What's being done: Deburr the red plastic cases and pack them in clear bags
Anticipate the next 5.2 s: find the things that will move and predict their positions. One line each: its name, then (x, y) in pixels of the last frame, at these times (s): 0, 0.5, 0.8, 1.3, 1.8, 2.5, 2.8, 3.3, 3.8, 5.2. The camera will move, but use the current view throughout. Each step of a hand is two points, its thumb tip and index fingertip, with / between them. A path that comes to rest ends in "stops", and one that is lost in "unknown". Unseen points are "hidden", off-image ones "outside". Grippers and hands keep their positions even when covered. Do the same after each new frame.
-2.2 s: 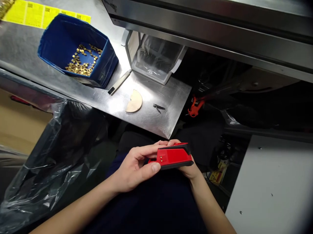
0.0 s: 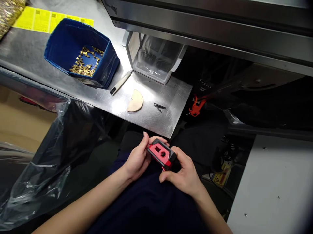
red and black plastic case: (161, 154) (161, 159) (161, 160) (158, 151) (170, 151) (110, 142) (121, 162) (136, 164) (148, 167) (145, 167)
beige half-round deburring pad: (136, 101) (136, 101) (136, 101) (136, 101) (136, 101) (136, 101) (132, 98) (166, 160) (154, 171) (152, 172)
left hand: (150, 133)/(165, 142) (156, 136)/(165, 133) (161, 142)/(168, 140) (154, 133)/(161, 137) (144, 131)/(158, 133) (82, 132)/(114, 118) (105, 151)/(126, 137) (133, 146)/(143, 145) (148, 144)/(156, 151) (150, 146)/(158, 155)
right hand: (157, 177)/(168, 164) (162, 157)/(159, 154) (160, 154)/(158, 153) (155, 172)/(154, 166) (182, 149)/(177, 147) (141, 144)/(139, 141) (125, 105)/(139, 91) (164, 166)/(159, 155) (158, 176)/(158, 176) (156, 176)/(158, 177)

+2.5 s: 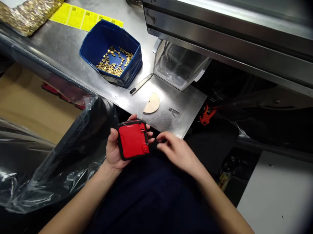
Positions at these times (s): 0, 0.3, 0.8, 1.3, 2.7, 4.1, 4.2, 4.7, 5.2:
red and black plastic case: (133, 140) (139, 160) (150, 164) (161, 168) (158, 168) (159, 169) (158, 169) (159, 167) (159, 166)
beige half-round deburring pad: (152, 103) (150, 99) (179, 164) (165, 173) (163, 173) (162, 168) (167, 174) (166, 171) (160, 164)
left hand: (113, 128)/(136, 117) (127, 147)/(143, 137) (148, 146)/(156, 146) (162, 145)/(167, 153) (163, 147)/(169, 158) (164, 149)/(169, 161) (163, 148)/(168, 160) (166, 147)/(169, 160) (164, 146)/(167, 156)
right hand: (157, 145)/(155, 142) (143, 105)/(157, 93) (179, 169)/(175, 158) (170, 178)/(170, 178) (168, 178)/(169, 179) (168, 176)/(170, 176) (170, 175)/(170, 175) (170, 176)/(171, 176) (167, 174)/(167, 173)

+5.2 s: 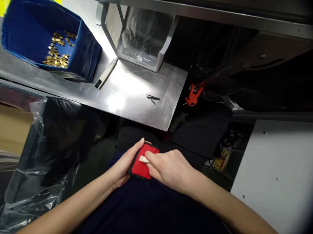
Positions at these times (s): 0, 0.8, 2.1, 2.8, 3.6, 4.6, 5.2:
red and black plastic case: (143, 162) (141, 163) (143, 162) (126, 153) (125, 150) (119, 152) (136, 151)
beige half-round deburring pad: (145, 159) (148, 158) (143, 164) (149, 125) (131, 100) stops
orange air blow gun: (194, 95) (194, 95) (194, 95) (194, 95) (191, 99) hidden (164, 147)
left hand: (145, 141)/(153, 149) (140, 142)/(147, 146) (147, 141)/(153, 151) (122, 135)/(133, 136) (117, 134)/(131, 131) (124, 153)/(123, 132) (134, 164)/(144, 137)
right hand: (151, 168)/(153, 167) (153, 163)/(153, 161) (152, 171)/(154, 171) (147, 119)/(149, 121) (197, 96)/(190, 92) unknown

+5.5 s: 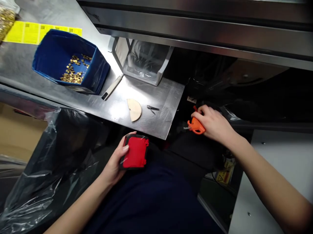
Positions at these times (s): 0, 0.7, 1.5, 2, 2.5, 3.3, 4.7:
red and black plastic case: (135, 152) (155, 131) (158, 128) stops
orange air blow gun: (197, 125) (188, 106) (194, 103) stops
small clear plastic bag: hidden hidden hidden (143, 64) (144, 60) (180, 122) (172, 127)
left hand: (129, 145)/(134, 134) (152, 127)/(151, 119) (149, 61)/(145, 63) (139, 64)/(136, 70) (146, 57)/(142, 60) (172, 134)/(169, 130) (165, 118)/(165, 118)
right hand: (197, 124)/(193, 118) (196, 106)/(190, 98) (209, 117)/(205, 115) (208, 115)/(204, 112) (201, 114)/(197, 112) (170, 125)/(168, 132) (183, 145)/(181, 140)

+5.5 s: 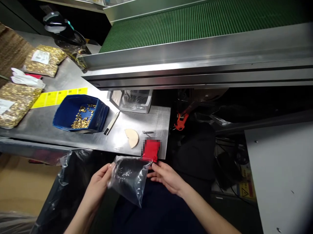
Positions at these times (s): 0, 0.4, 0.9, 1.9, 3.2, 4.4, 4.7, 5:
red and black plastic case: (151, 150) (169, 148) (187, 178) (189, 156) (162, 152) (155, 156) (161, 153) (162, 150)
small clear plastic bag: (130, 178) (144, 172) (177, 157) (187, 150) (160, 154) (155, 155) (159, 152) (161, 148)
left hand: (118, 165)/(116, 175) (129, 159)/(124, 174) (167, 155)/(159, 168) (173, 162)/(175, 167) (153, 157)/(158, 153) (145, 155)/(150, 155) (153, 163)/(157, 150) (150, 150)/(151, 151)
right hand: (153, 164)/(150, 165) (172, 157)/(169, 154) (194, 189)/(192, 192) (189, 164)/(187, 167) (158, 150)/(157, 150) (172, 155)/(165, 153) (170, 153)/(166, 147) (176, 148)/(169, 147)

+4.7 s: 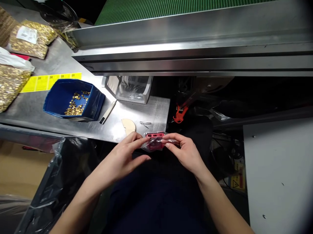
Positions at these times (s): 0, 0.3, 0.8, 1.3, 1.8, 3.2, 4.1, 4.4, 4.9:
red and black plastic case: (155, 141) (156, 139) (152, 138) (157, 143) (158, 155) (157, 161) (157, 173) (161, 164) (160, 186)
small clear plastic bag: (154, 142) (157, 139) (151, 136) (157, 140) (159, 155) (158, 161) (157, 175) (160, 164) (159, 185)
left hand: (148, 153)/(153, 140) (146, 140)/(146, 141) (157, 147)/(160, 144) (161, 152)/(168, 145) (157, 164)/(163, 142) (153, 160)/(152, 134) (154, 156)/(163, 156) (160, 161)/(168, 181) (149, 151)/(159, 154)
right hand: (166, 144)/(162, 138) (172, 139)/(166, 138) (162, 146)/(157, 143) (168, 148)/(165, 149) (171, 150)/(169, 154) (162, 176)/(162, 180) (164, 175)/(168, 175) (178, 151)/(175, 153) (160, 182)/(161, 190)

